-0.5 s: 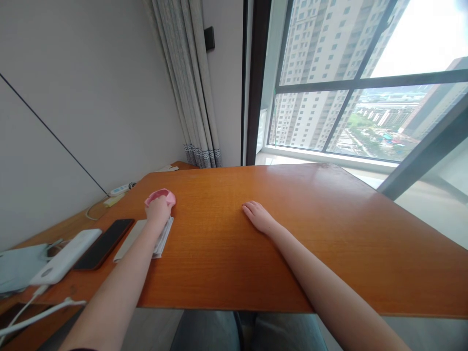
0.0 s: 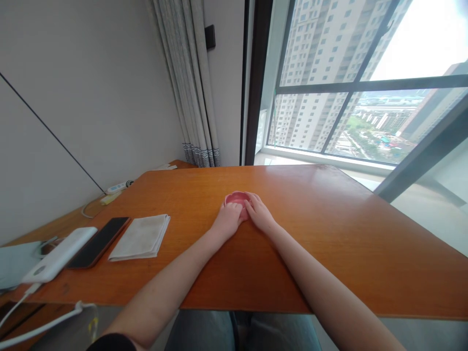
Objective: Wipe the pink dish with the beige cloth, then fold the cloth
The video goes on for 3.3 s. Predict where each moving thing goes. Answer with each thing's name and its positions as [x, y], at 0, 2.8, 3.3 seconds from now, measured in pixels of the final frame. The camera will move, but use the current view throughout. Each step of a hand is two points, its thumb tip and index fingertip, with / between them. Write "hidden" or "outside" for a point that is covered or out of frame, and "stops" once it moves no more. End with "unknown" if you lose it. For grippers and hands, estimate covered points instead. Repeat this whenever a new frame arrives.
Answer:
pink dish: [238, 203] [232, 195] [231, 192]
beige cloth: [141, 237] [239, 205] [242, 207]
left hand: [246, 217]/[242, 214] [232, 199]/[231, 201] [233, 201]/[221, 189]
right hand: [246, 201]/[243, 193] [234, 211]/[233, 211] [233, 209]/[234, 210]

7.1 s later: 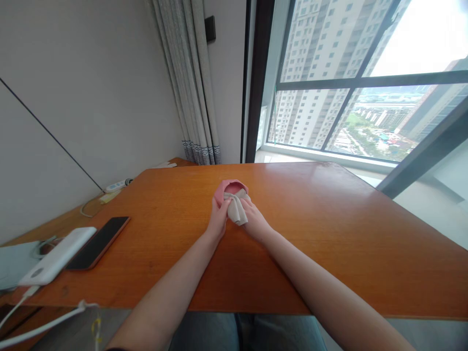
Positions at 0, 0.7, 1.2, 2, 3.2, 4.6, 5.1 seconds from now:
pink dish: [231, 192] [231, 194] [230, 195] [233, 198] [237, 200] [237, 211] [244, 211]
beige cloth: [237, 208] [239, 208] [235, 211] [238, 209] [246, 194] [246, 199] [250, 195]
left hand: [231, 197]/[224, 191] [226, 194]/[223, 187] [228, 195]/[222, 189] [228, 195]/[232, 197] [239, 198]/[235, 189] [228, 193]/[236, 192] [233, 195]/[245, 195]
right hand: [234, 213]/[229, 209] [237, 212]/[233, 212] [236, 212]/[233, 214] [238, 212]/[233, 210] [245, 202]/[248, 184] [244, 203]/[243, 187] [252, 197]/[247, 194]

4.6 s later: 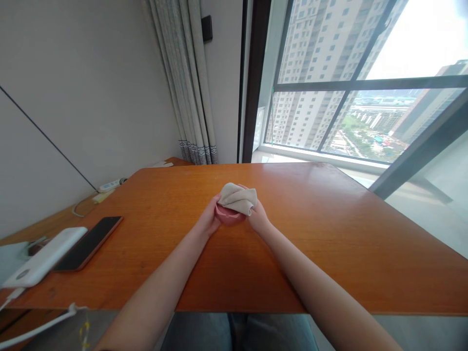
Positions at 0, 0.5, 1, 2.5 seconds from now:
right hand: [236, 203]/[236, 187] [245, 197]/[240, 194] [235, 204]/[239, 189] [240, 201]/[237, 193]

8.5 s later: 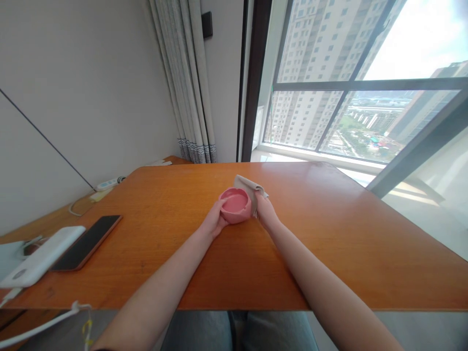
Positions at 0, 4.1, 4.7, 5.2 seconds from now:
pink dish: [235, 206] [300, 184] [305, 191] [307, 193]
left hand: [228, 198]/[232, 195] [244, 228]/[245, 220] [242, 222]/[240, 224] [241, 221]/[239, 224]

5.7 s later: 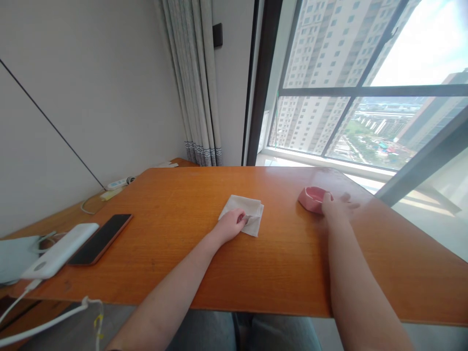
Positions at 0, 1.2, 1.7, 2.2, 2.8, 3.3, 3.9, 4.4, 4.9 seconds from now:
beige cloth: [243, 214] [228, 207] [232, 204] [235, 204] [238, 207] [237, 207] stops
left hand: [247, 220]/[244, 223] [195, 198]/[189, 194] [231, 217]/[233, 211] [215, 215]/[219, 215] [226, 204]/[222, 208] [222, 204]/[216, 199] [203, 206]/[201, 205] [206, 194]/[204, 186] [244, 217]/[248, 215]
right hand: [328, 192]/[339, 191] [247, 213]/[249, 218] [257, 215]/[254, 209] [262, 212]/[257, 213] [256, 203]/[259, 209] [247, 208]/[254, 199] [249, 210]/[256, 201] [251, 213]/[258, 203] [249, 214]/[252, 209]

